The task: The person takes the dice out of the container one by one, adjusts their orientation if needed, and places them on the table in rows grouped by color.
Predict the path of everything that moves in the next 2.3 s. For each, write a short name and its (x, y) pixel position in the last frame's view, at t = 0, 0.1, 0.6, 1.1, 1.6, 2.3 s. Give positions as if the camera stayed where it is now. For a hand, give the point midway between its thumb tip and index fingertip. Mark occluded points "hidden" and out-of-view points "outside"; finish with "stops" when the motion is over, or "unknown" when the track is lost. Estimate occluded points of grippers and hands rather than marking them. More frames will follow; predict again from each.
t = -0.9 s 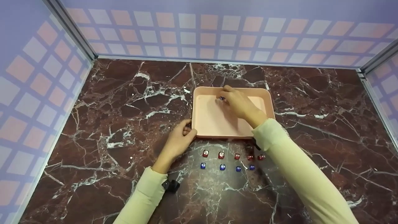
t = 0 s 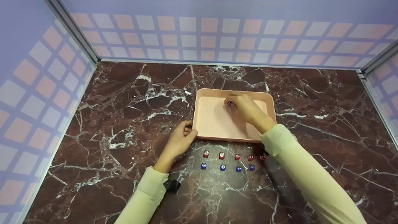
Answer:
small blue die: (229, 103) (231, 103) (236, 111) (243, 114) (260, 122) (266, 154)
right hand: (225, 102) (226, 103) (231, 109) (239, 112) (256, 120) (262, 153)

